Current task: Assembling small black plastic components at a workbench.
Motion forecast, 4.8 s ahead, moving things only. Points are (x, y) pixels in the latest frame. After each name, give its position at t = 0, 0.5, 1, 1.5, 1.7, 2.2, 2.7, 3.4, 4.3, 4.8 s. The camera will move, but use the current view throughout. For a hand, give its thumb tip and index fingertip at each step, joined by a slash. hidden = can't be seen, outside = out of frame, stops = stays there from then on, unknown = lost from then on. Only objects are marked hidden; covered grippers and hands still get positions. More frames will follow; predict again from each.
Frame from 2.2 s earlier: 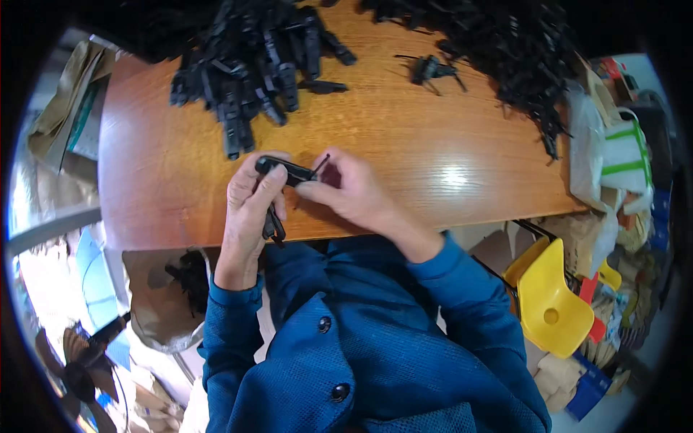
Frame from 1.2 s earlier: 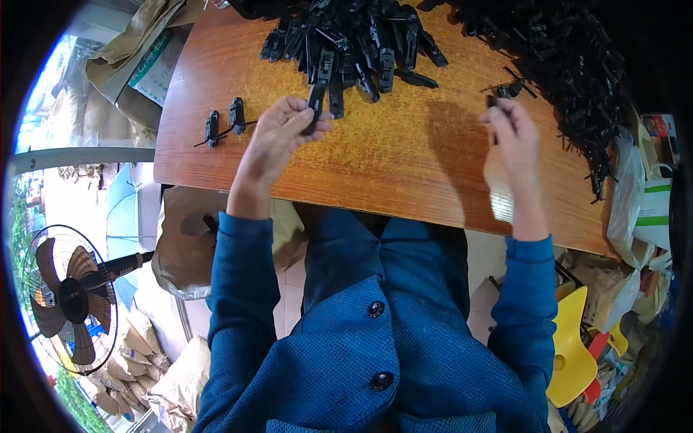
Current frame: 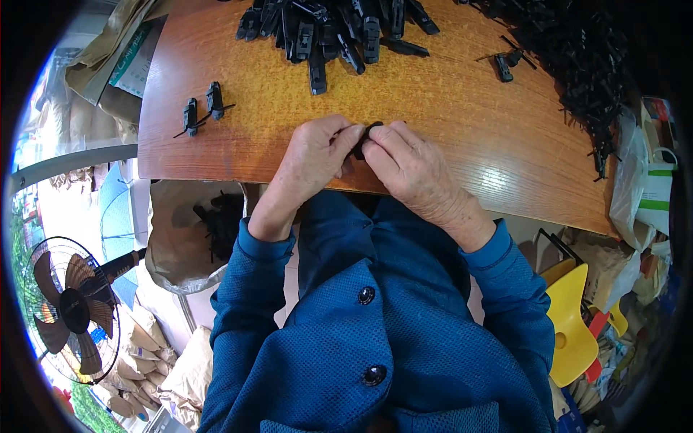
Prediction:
long black plastic body: (365, 142) (352, 127) (284, 113) (222, 109) (205, 109) stops
black plastic clip with crossbar: (371, 134) (369, 134) (300, 124) (227, 114) (208, 112) stops
long black plastic body: (317, 74) (317, 74) (317, 74) (317, 74) (317, 74) (314, 90) (318, 101) (366, 64) (340, 117) (350, 77)
black plastic clip with crossbar: (502, 68) (502, 68) (502, 68) (503, 76) (504, 79) (471, 117) (471, 88) (399, 65) (358, 128) (358, 95)
black plastic clip with crossbar: (513, 57) (513, 57) (513, 57) (513, 57) (513, 57) (513, 57) (513, 57) (513, 57) (513, 57) (490, 60)
left hand: (360, 127)/(357, 144) (358, 128)/(350, 119) (288, 99)/(286, 94) (237, 71)/(230, 64) (315, 72)/(298, 68) (307, 105)/(290, 91) (310, 121)/(303, 101) (378, 98)/(364, 62) (345, 118)/(340, 99) (358, 66)/(361, 61)
right hand: (381, 160)/(375, 149) (376, 137)/(376, 110) (360, 119)/(368, 74) (515, 61)/(518, 46) (501, 78)/(499, 59) (499, 137)/(460, 119) (487, 109)/(468, 95) (399, 77)/(405, 64) (359, 141)/(368, 109) (444, 97)/(440, 70)

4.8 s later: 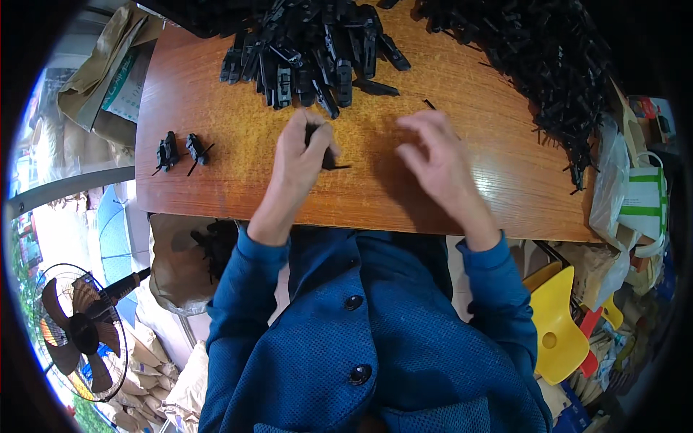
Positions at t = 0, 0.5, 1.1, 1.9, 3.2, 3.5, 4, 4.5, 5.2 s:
long black plastic body: (318, 144) (315, 141) (327, 209) (335, 183) (193, 173) stops
black plastic clip with crossbar: (327, 159) (315, 147) (331, 214) (334, 191) hidden (195, 182) stops
black plastic clip with crossbar: (426, 135) (427, 116) (357, 153) (350, 147) (200, 146) stops
long black plastic body: (343, 82) (345, 84) (344, 103) (331, 138) (204, 139) stops
long black plastic body: hidden hidden hidden (364, 77) hidden (360, 99) (360, 138) (352, 139) (339, 151)
black plastic clip with crossbar: hidden hidden hidden hidden (509, 83) (495, 84) (474, 85) (366, 135) (358, 159)
left hand: (326, 131)/(328, 126) (334, 98)/(333, 95) (342, 161)/(342, 155) (352, 134)/(347, 120) (343, 101)/(356, 97) (355, 105)/(349, 90) (370, 156)/(363, 120) (359, 167)/(356, 115) (344, 145)/(343, 133)
right hand: (405, 153)/(401, 128) (428, 134)/(431, 120) (366, 179)/(374, 169) (368, 157)/(376, 129) (515, 87)/(516, 80) (493, 88)/(500, 77) (463, 88)/(465, 87) (367, 142)/(378, 137) (352, 164)/(359, 149)

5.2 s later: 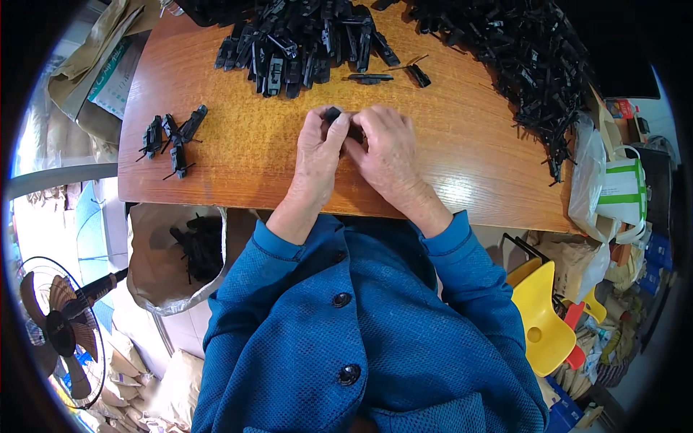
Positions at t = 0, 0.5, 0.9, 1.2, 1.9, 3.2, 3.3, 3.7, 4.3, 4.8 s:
long black plastic body: (339, 121) (366, 96) (368, 116) (369, 132) (372, 173) hidden hidden hidden hidden hidden
black plastic clip with crossbar: (355, 132) (377, 110) (362, 111) (352, 112) (365, 182) hidden hidden hidden hidden hidden
long black plastic body: (370, 78) (370, 78) (383, 73) (370, 73) (368, 99) hidden hidden hidden hidden hidden
black plastic clip with crossbar: (418, 75) (418, 75) (425, 74) (430, 74) (394, 111) hidden hidden hidden hidden hidden
left hand: (342, 117)/(340, 109) (365, 93)/(366, 86) (376, 71)/(378, 64) (374, 77)/(368, 75) (384, 120)/(374, 115) (215, 62)/(216, 58) (202, 61)/(202, 59) (192, 66)/(188, 65) (198, 55)/(190, 51) (459, 28)/(457, 25)
right hand: (349, 137)/(358, 121) (362, 117)/(369, 118) (423, 65)/(427, 49) (439, 71)/(438, 56) (393, 122)/(409, 108) (431, 22)/outside (436, 13)/outside (439, 21)/(434, 4) (455, 44)/(455, 31) (460, 108)/(452, 94)

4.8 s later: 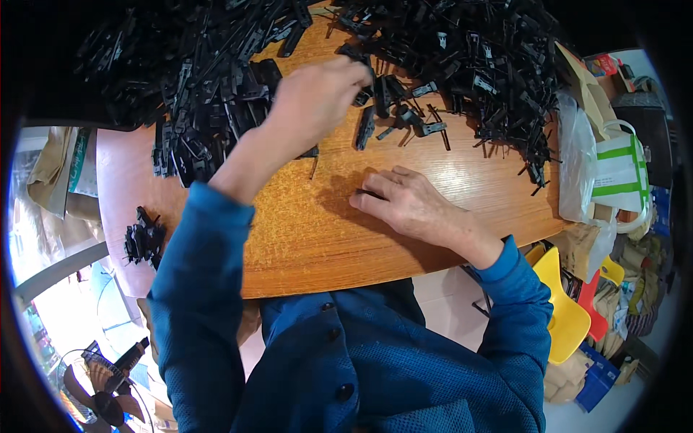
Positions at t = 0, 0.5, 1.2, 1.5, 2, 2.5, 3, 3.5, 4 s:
long black plastic body: hidden (371, 69) (295, 284) (302, 315) (313, 303) (299, 268) (288, 231) (272, 188) hidden
black plastic clip with crossbar: (370, 195) (381, 206) (366, 267) (316, 325) (319, 305) (315, 275) (306, 237) (281, 213) hidden
long black plastic body: (306, 82) (306, 82) (306, 82) (306, 82) (306, 82) (306, 82) (306, 82) (314, 83) (323, 85)
black plastic clip with crossbar: (309, 153) (309, 153) (309, 153) (309, 153) (309, 153) (309, 153) (309, 153) (309, 153) (316, 184)
left hand: (357, 90)/(357, 82) (367, 63)/(354, 77) (285, 285)/(288, 279) (292, 307)/(304, 301) (319, 281)/(322, 284) (299, 267)/(301, 248) (292, 236)/(292, 221) (283, 183)/(283, 183) (305, 202)/(297, 195)
right hand: (376, 205)/(361, 194) (389, 230)/(387, 215) (359, 276)/(367, 262) (332, 320)/(318, 331) (335, 310)/(325, 310) (313, 276)/(309, 261) (298, 249)/(297, 213) (302, 73)/(305, 52) (335, 95)/(337, 87)

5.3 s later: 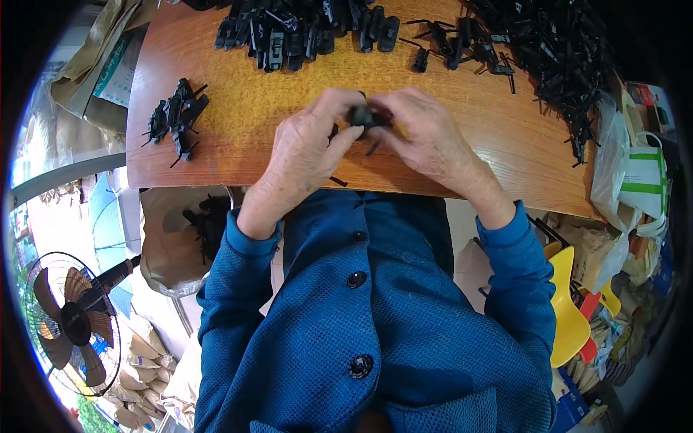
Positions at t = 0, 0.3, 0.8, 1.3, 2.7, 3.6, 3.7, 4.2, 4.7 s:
long black plastic body: (334, 135) (344, 137) (358, 139) (333, 172) hidden hidden hidden hidden hidden
black plastic clip with crossbar: (337, 180) (352, 160) (367, 162) (335, 180) hidden hidden hidden hidden hidden
long black plastic body: (358, 113) (361, 106) (373, 104) (347, 110) hidden hidden hidden hidden hidden
black plastic clip with crossbar: (377, 116) (402, 113) (380, 114) (365, 120) hidden hidden hidden hidden hidden
long black plastic body: (389, 34) (389, 34) (389, 34) (389, 34) (389, 34) (389, 34) (389, 34) (409, 38) (382, 74)
black plastic clip with crossbar: (420, 60) (420, 60) (420, 60) (420, 60) (420, 60) (420, 60) (420, 60) (438, 84) (419, 101)
bunch of black plastic assemblies: (177, 117) (177, 117) (177, 117) (177, 117) (173, 143) hidden hidden hidden hidden
left hand: (357, 132)/(357, 113) (368, 121)/(349, 103) (379, 128)/(369, 97) (343, 125)/(335, 112) (132, 162)/(138, 146) (313, 42)/(315, 33) (347, 23)/(349, 16) (407, 33)/(405, 22) (383, 77)/(383, 59)
right hand: (377, 131)/(373, 103) (413, 125)/(416, 115) (393, 121)/(394, 117) (361, 128)/(364, 118) (135, 166)/(137, 134) (434, 67)/(428, 48) (453, 59)/(434, 37) (458, 75)/(455, 59) (435, 102)/(431, 92)

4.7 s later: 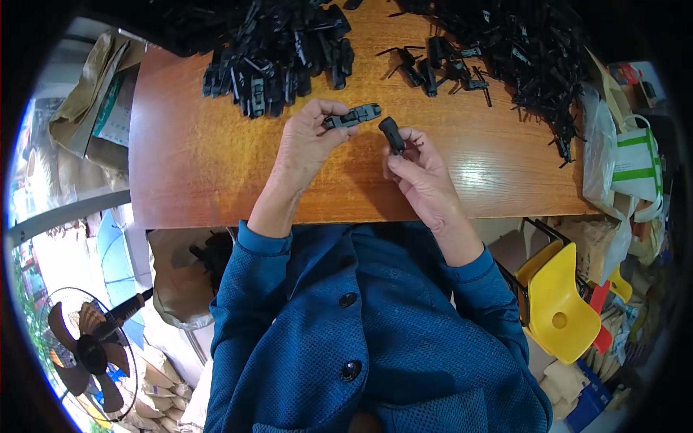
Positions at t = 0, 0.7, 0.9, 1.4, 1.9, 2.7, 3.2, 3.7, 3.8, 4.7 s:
long black plastic body: (353, 116) (345, 138) (346, 137) (342, 129) (348, 119) hidden hidden (383, 158) (381, 160) (307, 228)
black plastic clip with crossbar: (392, 135) (367, 145) (366, 145) (364, 136) (363, 128) (334, 134) (316, 138) (382, 212) (382, 215) (312, 233)
long black plastic body: (337, 71) (337, 71) (337, 71) (337, 71) (337, 71) (347, 47) (359, 82) (387, 127) (386, 130) (305, 170)
black plastic clip with crossbar: (412, 74) (412, 74) (412, 74) (412, 74) (412, 74) (404, 76) (433, 118) (415, 135) (408, 138) (329, 169)
left hand: (347, 129)/(345, 110) (345, 158)/(344, 134) (347, 142)/(344, 125) (351, 122)/(352, 109) (358, 109)/(356, 91) (356, 54)/(343, 38) (365, 97)/(353, 92) (418, 165)/(402, 125) (420, 170)/(400, 126) (302, 190)/(304, 172)
right hand: (396, 146)/(393, 135) (360, 156)/(358, 143) (361, 150)/(358, 139) (362, 129)/(355, 123) (360, 123)/(363, 113) (421, 67)/(417, 50) (447, 122)/(452, 105) (429, 159)/(450, 144) (425, 165)/(446, 151) (316, 201)/(323, 187)

